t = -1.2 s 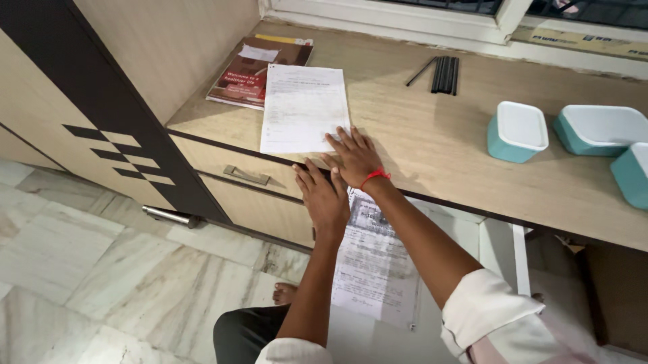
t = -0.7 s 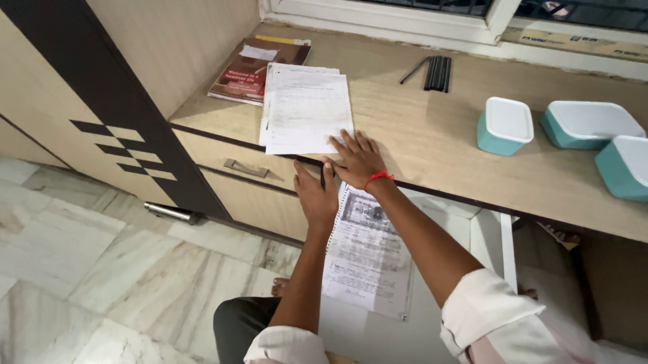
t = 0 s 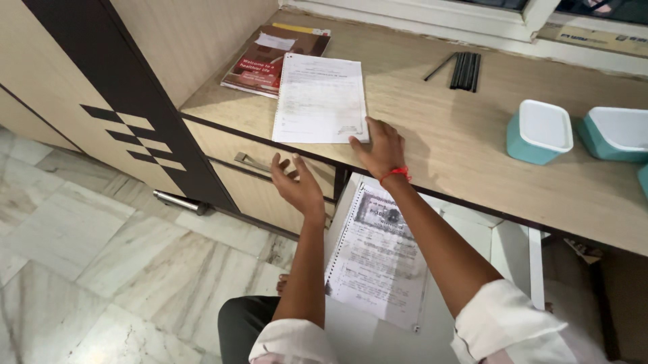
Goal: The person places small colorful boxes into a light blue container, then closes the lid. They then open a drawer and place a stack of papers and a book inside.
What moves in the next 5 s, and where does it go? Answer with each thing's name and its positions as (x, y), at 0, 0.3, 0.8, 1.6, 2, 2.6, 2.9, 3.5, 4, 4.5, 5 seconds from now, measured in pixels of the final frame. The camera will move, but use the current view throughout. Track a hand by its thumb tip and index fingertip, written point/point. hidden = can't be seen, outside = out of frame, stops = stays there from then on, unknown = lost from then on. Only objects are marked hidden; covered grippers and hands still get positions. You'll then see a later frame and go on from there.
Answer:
stack of white printed papers: (321, 99) (320, 100) (320, 101) (321, 101) (325, 105) (344, 138) (367, 173) (379, 248) (381, 251) (385, 263) (384, 257)
left hand: (295, 155)/(278, 154) (297, 142)/(272, 141) (291, 141)/(270, 141) (294, 137)/(273, 134) (296, 142)/(279, 143) (314, 181)/(308, 166) (331, 182)/(331, 181) (379, 244)/(372, 233) (359, 234)/(360, 228) (390, 255)/(382, 244) (384, 281)/(396, 231)
right hand: (349, 142)/(363, 119) (354, 144)/(357, 132) (354, 144)/(358, 126) (351, 151)/(358, 136) (347, 166)/(365, 138) (398, 187)/(391, 179) (427, 247)/(413, 239) (438, 343)/(426, 338) (439, 342)/(427, 339) (425, 357)/(433, 334) (406, 319)/(427, 286)

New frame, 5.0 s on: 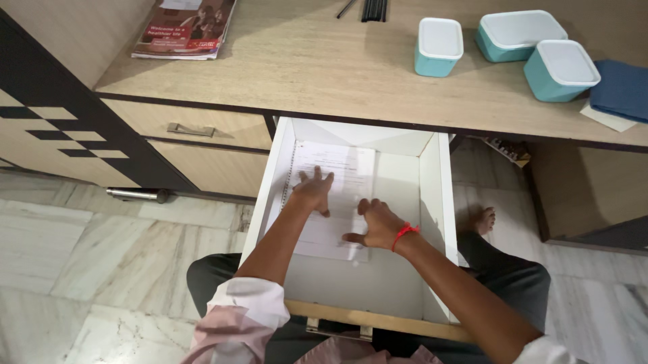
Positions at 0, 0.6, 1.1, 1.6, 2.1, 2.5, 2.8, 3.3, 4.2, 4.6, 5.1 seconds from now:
red and brown health insurance booklet: (185, 22) (185, 22) (185, 22) (185, 22) (185, 22) (168, 23) (175, 26) (201, 41) (327, 121) (332, 179) (325, 201)
left hand: (327, 218)/(332, 172) (323, 220)/(330, 173) (314, 151)/(314, 143) (238, 106)/(237, 106) (208, 97)/(207, 102) (205, 95)/(206, 106) (206, 95)/(205, 104) (214, 108)/(205, 110) (248, 125)/(257, 130) (292, 155)/(291, 141) (292, 152)/(299, 147)
right hand: (345, 242)/(362, 211) (348, 250)/(352, 214) (339, 221)/(336, 199) (267, 112)/(262, 91) (197, 83)/(191, 48) (190, 60)/(180, 43) (202, 54)/(191, 41) (234, 74)/(221, 63) (350, 183)/(339, 174) (354, 238)/(348, 235) (358, 245)/(353, 249)

